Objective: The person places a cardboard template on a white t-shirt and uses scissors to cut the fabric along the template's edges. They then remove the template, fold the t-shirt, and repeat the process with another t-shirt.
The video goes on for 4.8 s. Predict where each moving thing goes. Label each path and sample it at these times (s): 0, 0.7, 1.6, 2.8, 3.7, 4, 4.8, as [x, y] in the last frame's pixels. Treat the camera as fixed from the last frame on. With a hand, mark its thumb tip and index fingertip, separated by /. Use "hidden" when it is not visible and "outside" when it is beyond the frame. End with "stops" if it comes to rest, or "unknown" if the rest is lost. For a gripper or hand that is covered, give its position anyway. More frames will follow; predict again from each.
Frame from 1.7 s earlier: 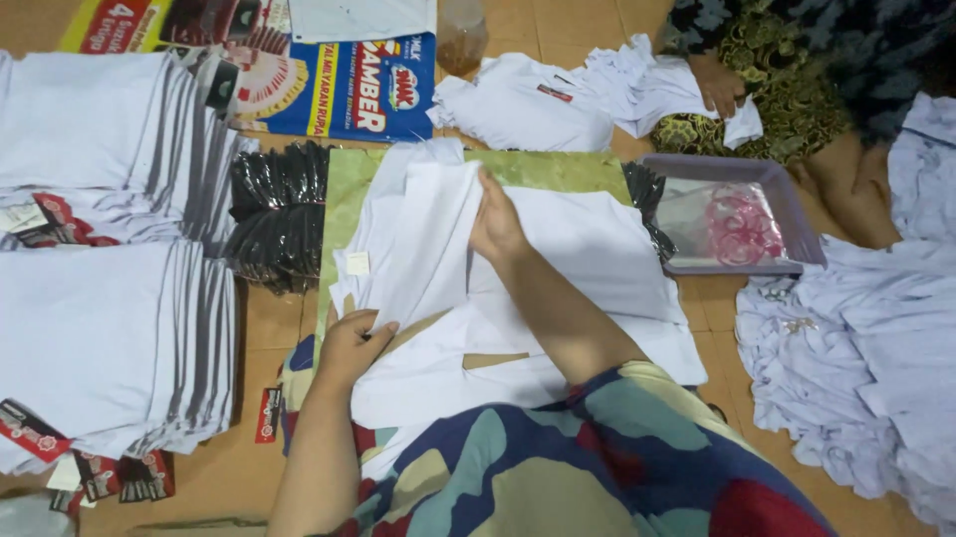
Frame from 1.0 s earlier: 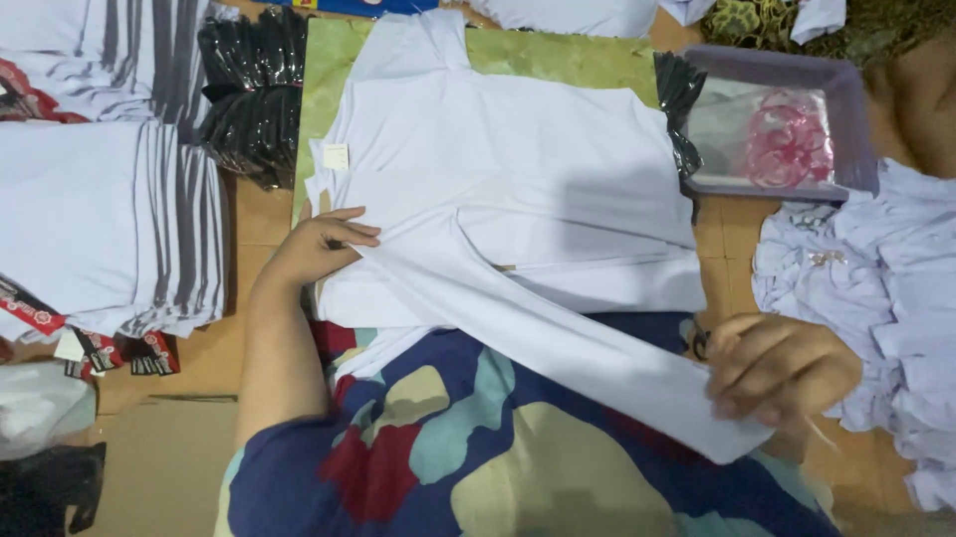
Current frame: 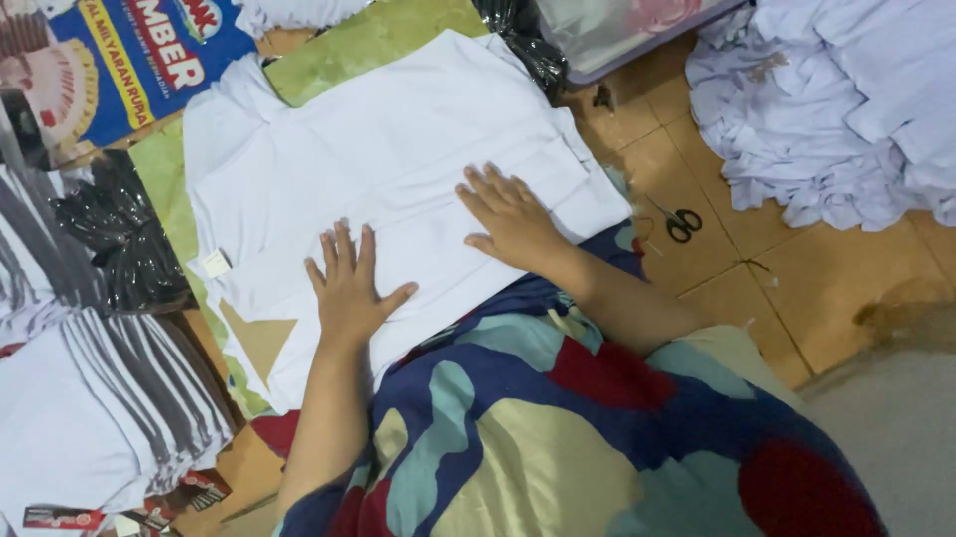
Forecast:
white long-sleeved t-shirt: [411, 246] [407, 234] [412, 228] [402, 217] stops
black-handled scissors: [675, 219] [675, 219] [674, 222] [671, 206] [607, 192] [609, 194] [598, 189]
left hand: [419, 287]/[368, 228] [419, 284]/[368, 228] [422, 221]/[418, 180] [554, 159]/[568, 151] [563, 175]/[563, 172] [557, 184]/[571, 175] [563, 190]/[573, 179]
right hand: [468, 241]/[458, 191] [584, 172]/[579, 158] [682, 208]/[692, 203] [672, 213]/[680, 222] [609, 212]/[627, 196] [609, 212]/[628, 201] [600, 211]/[619, 198]

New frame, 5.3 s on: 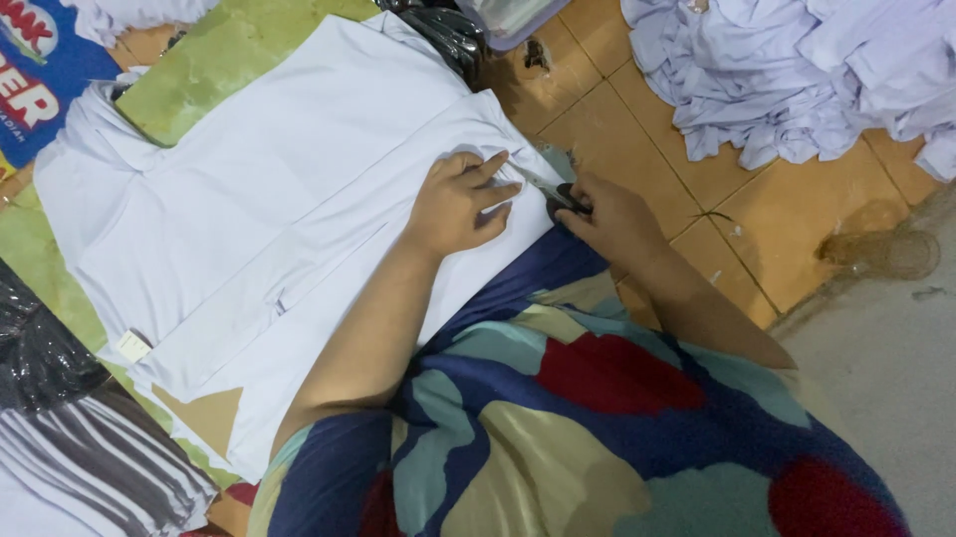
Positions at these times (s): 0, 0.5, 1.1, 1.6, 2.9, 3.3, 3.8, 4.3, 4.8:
white long-sleeved t-shirt: [336, 272] [337, 271] [339, 269] [340, 271] [340, 274] [342, 276] [346, 268] [342, 287] [327, 308]
black-handled scissors: [553, 192] [604, 148] [552, 202] [542, 197] [627, 173] [646, 180] stops
left hand: [510, 205]/[520, 188] [503, 195]/[504, 184] [489, 187]/[481, 185] [488, 186]/[480, 186] [494, 173]/[498, 141] [510, 177]/[496, 116] [482, 172]/[462, 127] [480, 172]/[471, 127] [451, 158]/[448, 131]
right hand: [559, 211]/[573, 199] [602, 168]/[628, 147] [558, 227]/[573, 201] [548, 217]/[561, 190] [620, 181]/[643, 174] [539, 95]/[533, 92] [499, 82]/[497, 76] [504, 118]/[498, 112] [456, 228]/[437, 179]

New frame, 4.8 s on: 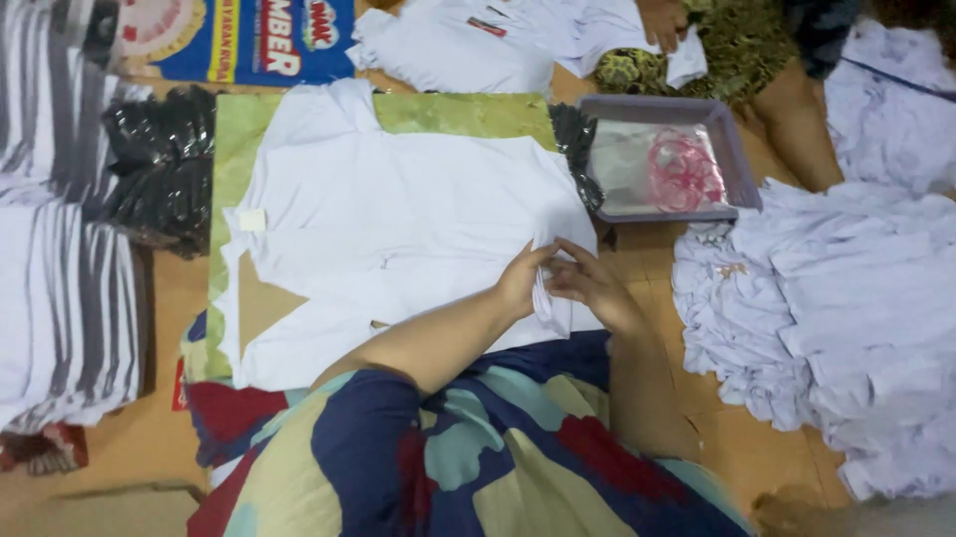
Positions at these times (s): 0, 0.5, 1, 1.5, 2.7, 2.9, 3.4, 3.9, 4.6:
white long-sleeved t-shirt: [411, 283] [377, 295] [356, 308] [365, 311] [361, 305] [364, 309] [370, 305] [363, 276] [418, 270]
left hand: [561, 243]/[561, 231] [276, 274]/[271, 252] [252, 288]/[246, 259] [338, 299]/[330, 255] [294, 285]/[278, 253] [294, 286]/[279, 255] [300, 281]/[282, 249] [365, 413]/[404, 407] [255, 285]/[257, 251]
right hand: [561, 273]/[557, 243] [544, 285]/[527, 266] [371, 296]/[369, 255] [372, 306]/[384, 258] [453, 302]/[455, 284] [444, 300]/[452, 276] [418, 300]/[419, 279] [417, 299]/[418, 273] [470, 296]/[470, 259]

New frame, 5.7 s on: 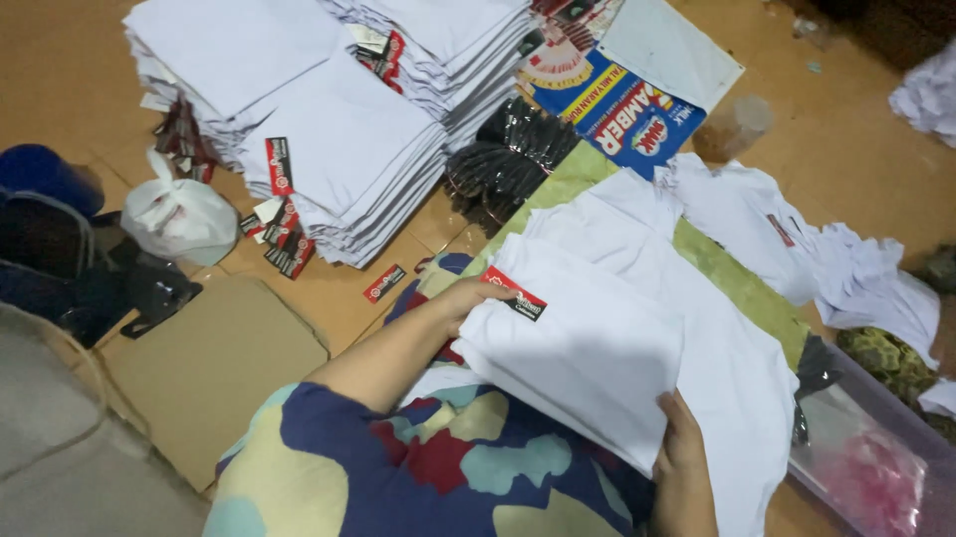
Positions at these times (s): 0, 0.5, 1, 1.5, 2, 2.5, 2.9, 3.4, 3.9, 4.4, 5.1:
white long-sleeved t-shirt: [571, 346] [348, 112] [324, 142] stops
white long-sleeved t-shirt: [724, 373] [724, 373] [724, 373] [634, 336] [650, 341] [613, 337] [665, 339] [668, 337] [653, 337] [641, 331] [634, 332]
left hand: [515, 298]/[526, 295] [306, 137]/[297, 139] [381, 202]/[354, 164] [579, 267]/[575, 234] [590, 267]/[585, 234] unknown
right hand: [657, 398]/[649, 369] [624, 384]/[608, 359] [707, 402]/[701, 384] [739, 405]/[763, 394] [788, 390]/[791, 387] [829, 399]/[819, 402] [785, 363]/[792, 365] [801, 361]/[796, 354] [846, 385]/[856, 377] [778, 354]/[802, 352] [718, 456]/[759, 452]

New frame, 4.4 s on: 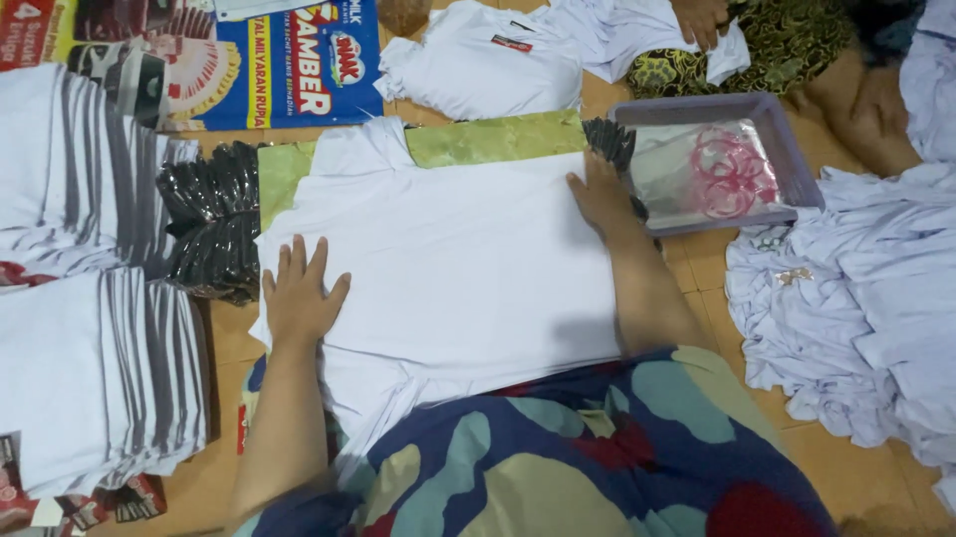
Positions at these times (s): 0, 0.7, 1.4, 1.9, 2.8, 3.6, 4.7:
white long-sleeved t-shirt: [448, 272] [432, 290] [430, 287] [439, 285] [392, 349] [454, 323] [467, 309]
brown cardboard template: outside outside outside outside hidden [270, 366] [299, 364]
left hand: [349, 275]/[324, 243] [354, 376]/[320, 338] [201, 465]/[204, 472] outside [214, 526]/[244, 478] [324, 439]/[330, 453] [327, 449]/[334, 456]
right hand: [569, 172]/[587, 149] [587, 306]/[613, 269] [503, 323]/[511, 284] [506, 326]/[509, 289] [441, 421]/[481, 332] [437, 314]/[411, 310] [408, 347]/[385, 332]

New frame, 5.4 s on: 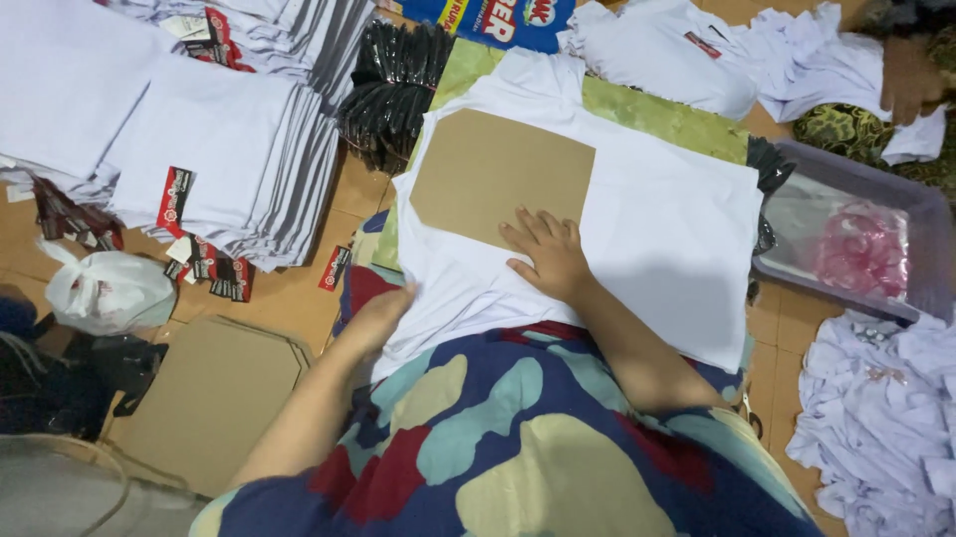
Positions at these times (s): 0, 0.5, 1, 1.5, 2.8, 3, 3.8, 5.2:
brown cardboard template: [503, 182] [536, 156] [536, 156] [536, 156] [536, 156] [536, 156] [536, 156] [510, 159]
left hand: [422, 284]/[422, 298] [410, 316]/[403, 321] [375, 357]/[364, 363] [473, 131]/[474, 120] [428, 197]/[426, 193] [427, 178]/[423, 174] [425, 196]/[431, 185] [486, 221]/[473, 169]
right hand: [508, 260]/[502, 230] [513, 287]/[512, 276] [713, 330]/[708, 313] [735, 278]/[738, 280] [757, 277]/[750, 281] [759, 270]/[754, 276] [761, 296]/[768, 304] [561, 178]/[569, 171]

